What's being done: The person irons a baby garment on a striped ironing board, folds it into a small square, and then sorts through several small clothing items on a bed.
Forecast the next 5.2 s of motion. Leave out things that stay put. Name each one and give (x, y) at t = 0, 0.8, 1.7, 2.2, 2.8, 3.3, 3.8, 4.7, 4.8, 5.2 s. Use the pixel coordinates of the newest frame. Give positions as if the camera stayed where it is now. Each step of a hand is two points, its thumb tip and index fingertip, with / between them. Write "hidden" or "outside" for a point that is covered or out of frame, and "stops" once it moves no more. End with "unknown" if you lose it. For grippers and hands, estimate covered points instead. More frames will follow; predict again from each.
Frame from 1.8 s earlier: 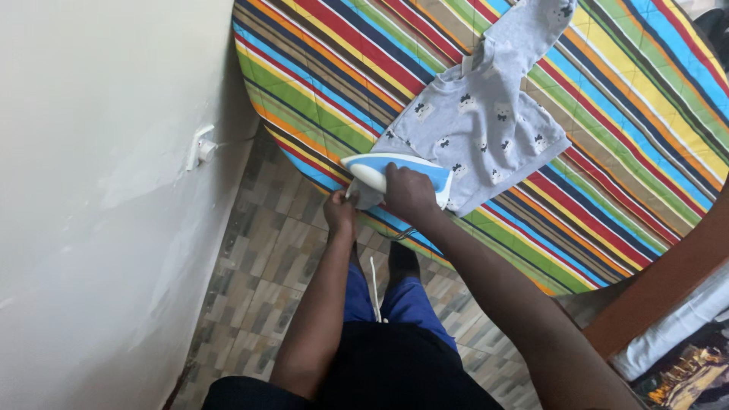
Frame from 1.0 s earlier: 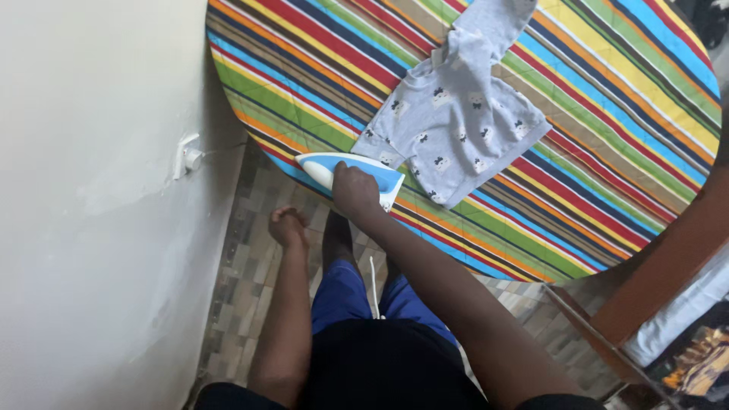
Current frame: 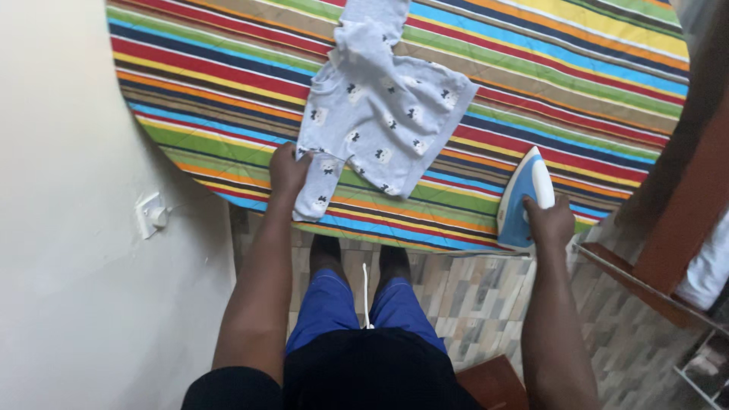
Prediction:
blue and white iron: (527, 202) (536, 201) (536, 201) (536, 201) (529, 198) (441, 146) (354, 54) (402, 29) (380, 29) (339, 41)
grey patterned baby sweatshirt: (382, 120) (360, 227) (406, 83) (399, 75) (394, 83) (394, 80) (403, 87) (388, 89) (386, 93) (395, 90)
left hand: (314, 156)/(301, 155) (293, 303)/(300, 295) outside (339, 133)/(329, 137) (325, 127)/(313, 132) (326, 104)/(313, 105) (324, 108)/(313, 104) (321, 113)/(311, 106) stops
right hand: (520, 200)/(542, 205) (422, 275)/(420, 269) (509, 61)/(525, 46) (437, 146)/(441, 151) (523, 213)/(558, 206) (444, 167)/(468, 159) (371, 77)/(394, 62) (428, 51)/(445, 29) (414, 53)/(424, 33) (360, 65)/(377, 55)

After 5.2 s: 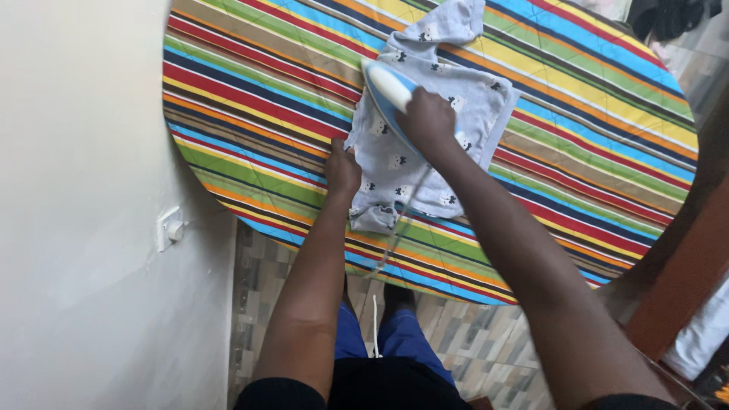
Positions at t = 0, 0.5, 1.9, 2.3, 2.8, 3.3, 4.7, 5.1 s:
blue and white iron: (396, 102) (463, 128) (388, 194) (444, 215) (391, 254) (368, 254) (471, 166) (476, 143)
grey patterned baby sweatshirt: (427, 137) (423, 138) (429, 133) (432, 135) (435, 138) (436, 139) (433, 130) (436, 114)
left hand: (351, 150)/(342, 142) (352, 150)/(342, 142) (359, 237)/(356, 229) (354, 245)/(350, 247) (377, 272)/(360, 270) (367, 277)/(368, 273) (406, 122)/(415, 112) (410, 4)/outside
right hand: (399, 112)/(416, 105) (476, 143)/(489, 126) (386, 202)/(391, 196) (446, 221)/(448, 212) (389, 266)/(398, 252) (372, 259)/(376, 252) (464, 177)/(483, 173) (465, 168)/(484, 165)

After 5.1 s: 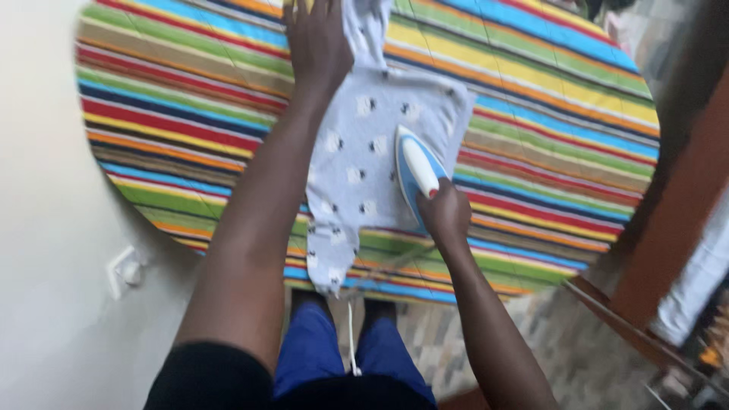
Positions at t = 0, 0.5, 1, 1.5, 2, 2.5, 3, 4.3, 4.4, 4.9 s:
blue and white iron: (421, 177) (384, 107) (356, 10) (362, 9) (515, 150) (596, 298) (574, 305) stops
grey patterned baby sweatshirt: (382, 146) (387, 161) (387, 161) (387, 161) (387, 161) (387, 161) (373, 166) (392, 141) stops
left hand: (337, 40)/(334, 9) (332, 111)/(320, 111) (330, 121)/(318, 117) (330, 125)/(318, 120) (327, 118)/(314, 114) (325, 119)/(310, 116) (309, 246)/(302, 252) (336, 159)/(333, 143) (337, 154)/(335, 138) (339, 132)/(332, 114)
right hand: (418, 196)/(437, 189) (402, 143)/(422, 134) (374, 21)/(386, 12) (372, 25)/(380, 16) (520, 177)/(534, 173) (561, 303)/(583, 299) (458, 294)/(469, 285) (432, 185)/(466, 152) (436, 185)/(466, 155) (393, 191)/(401, 163)

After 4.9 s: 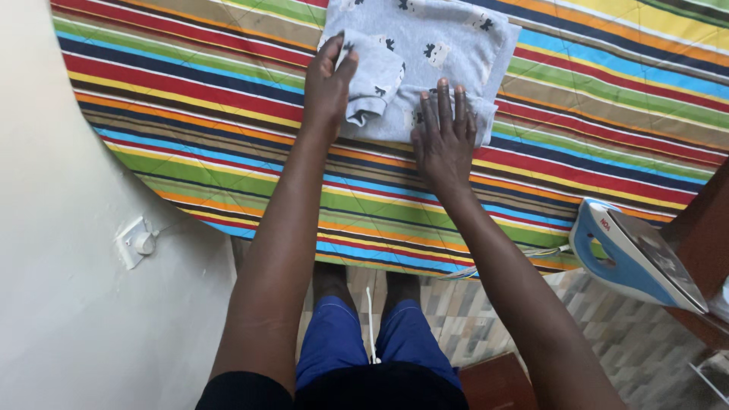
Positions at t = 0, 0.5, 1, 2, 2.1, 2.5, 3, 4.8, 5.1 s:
grey patterned baby sweatshirt: (416, 74) (415, 83) (413, 82) (402, 149) (403, 150) (406, 155) (400, 156) (395, 150) (394, 157)
left hand: (353, 54)/(345, 34) (327, 142)/(312, 135) (324, 132)/(318, 129) (349, 206)/(332, 183) (351, 205)/(332, 182) (342, 186)/(337, 179) (322, 201)/(322, 195) unknown
right hand: (416, 130)/(427, 94) (460, 143)/(498, 123) (464, 149)/(481, 145) (416, 205)/(423, 177) (419, 208)/(431, 180) (367, 182)/(374, 182) (431, 205)/(437, 184) (479, 121)/(495, 86) (477, 143)/(482, 129)

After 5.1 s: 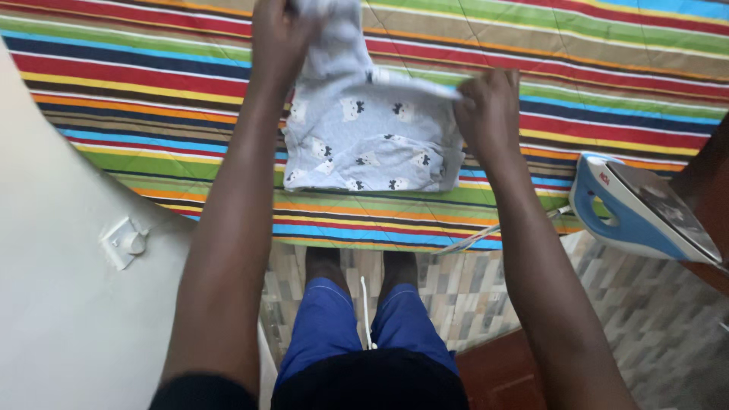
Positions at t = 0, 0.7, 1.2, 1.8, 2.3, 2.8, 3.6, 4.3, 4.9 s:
grey patterned baby sweatshirt: (374, 128) (373, 152) (377, 154) (373, 148) (378, 152) (381, 148) (378, 155) (368, 151) (327, 146)
left hand: (322, 19)/outside (303, 215)/(319, 200) (347, 147)/(333, 103) (317, 211)/(305, 207) (302, 180)/(311, 152) (337, 126)/(323, 116) (372, 155)/(364, 112) (388, 173)/(384, 133) (308, 152)/(310, 133)
right hand: (459, 102)/(463, 85) (448, 189)/(441, 182) (399, 165)/(411, 127) (326, 245)/(323, 216) (360, 203)/(365, 183) (425, 153)/(451, 123) (379, 167)/(383, 131) (424, 155)/(434, 147) (303, 194)/(316, 166)

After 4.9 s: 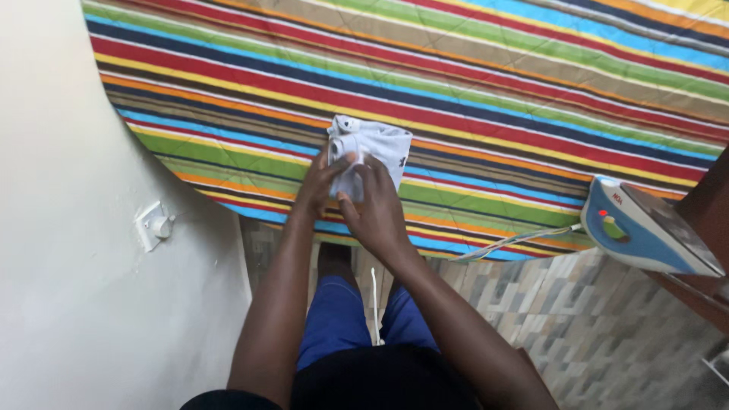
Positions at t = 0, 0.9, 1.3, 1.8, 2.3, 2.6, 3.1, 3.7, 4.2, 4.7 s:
grey patterned baby sweatshirt: (370, 154) (376, 157) (370, 151) (409, 228) (574, 376) outside outside outside outside outside
left hand: (351, 157)/(352, 140) (378, 173)/(371, 136) (367, 167)/(350, 132) (346, 221)/(380, 182) (507, 357)/(530, 299) outside/(570, 406) outside outside outside outside
right hand: (344, 196)/(361, 171) (379, 174)/(384, 143) (378, 166)/(423, 143) (377, 305)/(387, 254) outside/(569, 371) outside outside outside outside outside

